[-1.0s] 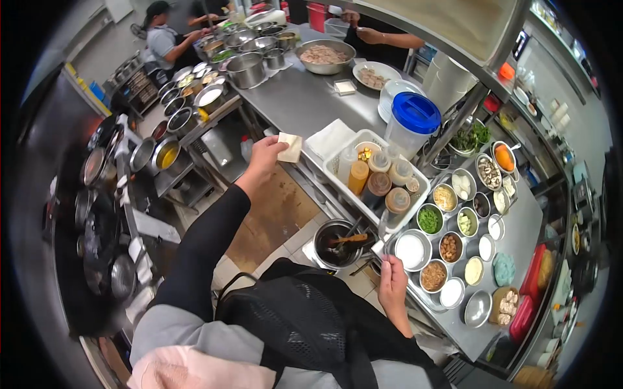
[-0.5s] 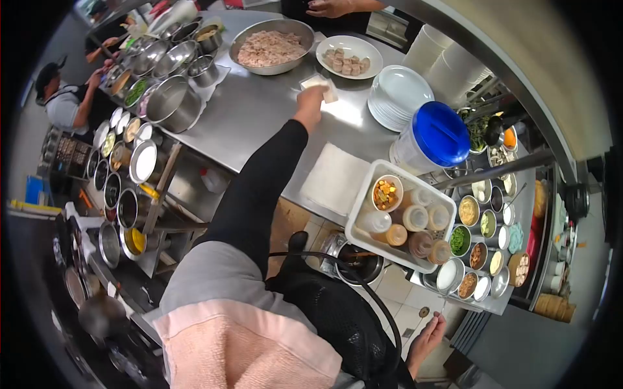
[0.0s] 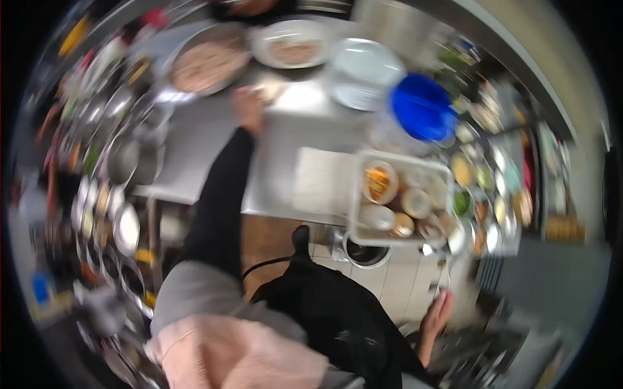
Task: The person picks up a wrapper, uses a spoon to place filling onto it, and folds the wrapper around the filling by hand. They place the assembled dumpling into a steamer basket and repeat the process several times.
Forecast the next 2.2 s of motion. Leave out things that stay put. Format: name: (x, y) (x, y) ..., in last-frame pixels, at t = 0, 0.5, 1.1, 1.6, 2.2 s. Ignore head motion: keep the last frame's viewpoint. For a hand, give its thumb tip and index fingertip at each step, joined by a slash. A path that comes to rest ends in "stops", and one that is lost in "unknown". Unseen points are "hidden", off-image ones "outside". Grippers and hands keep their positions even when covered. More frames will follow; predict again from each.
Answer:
pale square dumpling wrappers: (268, 91) (290, 101) (290, 101) hidden hidden
metal spoon: (448, 275) (433, 326) (522, 280) (522, 242) (531, 242)
left hand: (255, 89)/(248, 88) (409, 229)/(415, 211) (500, 292)/(505, 285) (517, 259)/(514, 258) (530, 252)/(530, 249)
right hand: (445, 290)/(440, 286) (418, 326)/(414, 325) (512, 270)/(507, 272) (513, 238)/(510, 239) (529, 226)/(530, 223)

